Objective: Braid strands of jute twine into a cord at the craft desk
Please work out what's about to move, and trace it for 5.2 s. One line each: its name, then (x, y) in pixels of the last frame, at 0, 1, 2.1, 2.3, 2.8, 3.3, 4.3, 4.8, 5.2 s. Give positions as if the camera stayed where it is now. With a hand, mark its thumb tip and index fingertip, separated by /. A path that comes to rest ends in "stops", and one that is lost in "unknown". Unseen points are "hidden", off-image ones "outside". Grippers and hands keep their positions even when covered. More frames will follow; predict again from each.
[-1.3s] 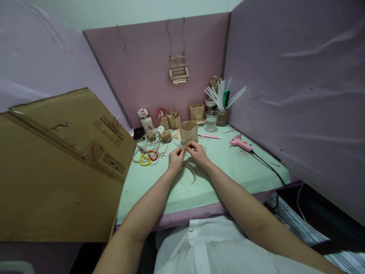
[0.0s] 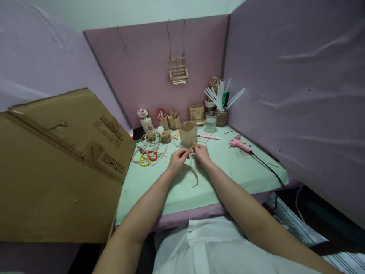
left hand: (190, 151)/(191, 154) (185, 151)/(187, 153) (186, 149)/(189, 152) (187, 149)/(187, 152) (186, 149)/(185, 151) (185, 149)/(185, 150) stops
right hand: (193, 141)/(192, 149) (188, 147)/(187, 149) (187, 145)/(187, 148) (187, 146)/(187, 150) (186, 147)/(185, 150) (187, 147)/(186, 150) (185, 151)/(183, 151) stops

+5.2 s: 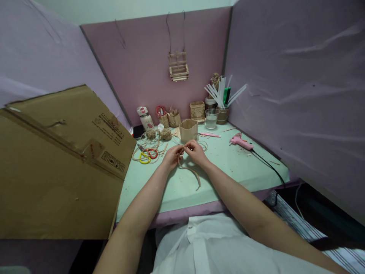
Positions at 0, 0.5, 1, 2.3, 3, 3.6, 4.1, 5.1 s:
left hand: (184, 146)/(182, 148) (183, 145)/(181, 148) (188, 150)/(187, 152) (190, 151)/(193, 154) (186, 148)/(187, 152) (188, 148)/(191, 152) (187, 148)/(188, 148) (192, 151)/(193, 153)
right hand: (185, 148)/(184, 149) (183, 148)/(183, 148) (186, 145)/(186, 147) (193, 139)/(194, 144) (187, 144)/(189, 148) (189, 141)/(192, 147) unknown

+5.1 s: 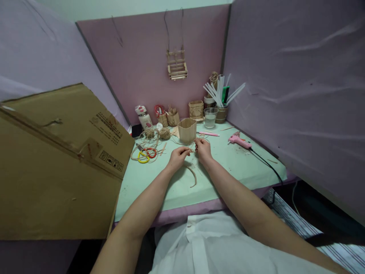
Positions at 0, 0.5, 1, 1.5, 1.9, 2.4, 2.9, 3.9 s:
left hand: (190, 151)/(192, 152) (182, 146)/(184, 147) (182, 147)/(185, 148) (183, 147)/(186, 147) (183, 147)/(184, 147) (184, 147)/(185, 148) (183, 146)/(183, 147) (183, 146)/(183, 146)

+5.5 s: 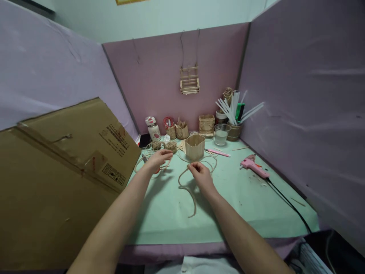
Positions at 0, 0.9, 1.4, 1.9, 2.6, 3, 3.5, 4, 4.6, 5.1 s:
braided jute twine cord: (181, 185) (174, 177) (175, 177) (180, 176) (188, 185) (182, 181) (184, 180) stops
left hand: (174, 155)/(174, 153) (153, 120)/(144, 119) unknown
right hand: (190, 165)/(190, 168) (186, 170)/(186, 173) (186, 167)/(187, 173) (191, 162)/(193, 168) (192, 159)/(192, 163) (186, 155)/(187, 159) (191, 157)/(193, 162) (191, 158)/(190, 159) (193, 156)/(197, 161) (193, 156)/(192, 162)

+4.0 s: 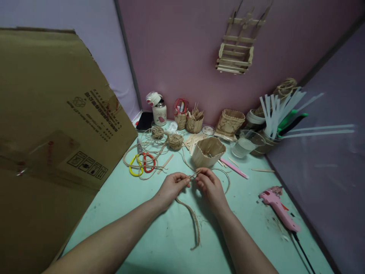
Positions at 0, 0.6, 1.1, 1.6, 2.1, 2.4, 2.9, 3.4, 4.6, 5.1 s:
right hand: (199, 172)/(197, 171) (203, 171)/(205, 179) (203, 171)/(198, 178) (202, 174)/(199, 177) (206, 172)/(207, 168) (193, 182)/(190, 175) (195, 178)/(194, 182) (194, 176)/(195, 180) (193, 177)/(195, 176) (194, 179)/(191, 180)

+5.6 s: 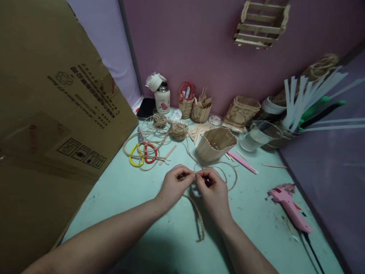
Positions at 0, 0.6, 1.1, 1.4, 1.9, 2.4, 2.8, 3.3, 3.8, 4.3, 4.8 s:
braided jute twine cord: (188, 198) (186, 199) (189, 202) (191, 201) (193, 202) (191, 203) (190, 205) (190, 202) stops
left hand: (195, 175)/(194, 178) (196, 171)/(193, 173) (196, 176)/(196, 179) (197, 178)/(195, 184) (199, 182)/(197, 189) (195, 171)/(194, 180) (197, 173)/(197, 180) (199, 175)/(197, 184) (195, 172)/(196, 175) (199, 176)/(199, 182) (195, 177)/(197, 181)
right hand: (198, 175)/(197, 178) (196, 174)/(196, 176) (198, 171)/(197, 175) (201, 170)/(201, 176) (212, 165)/(211, 173) (201, 170)/(198, 164) (201, 172)/(199, 177) (207, 168)/(207, 174) (201, 175)/(197, 170) (202, 170)/(200, 174) (200, 172)/(198, 176)

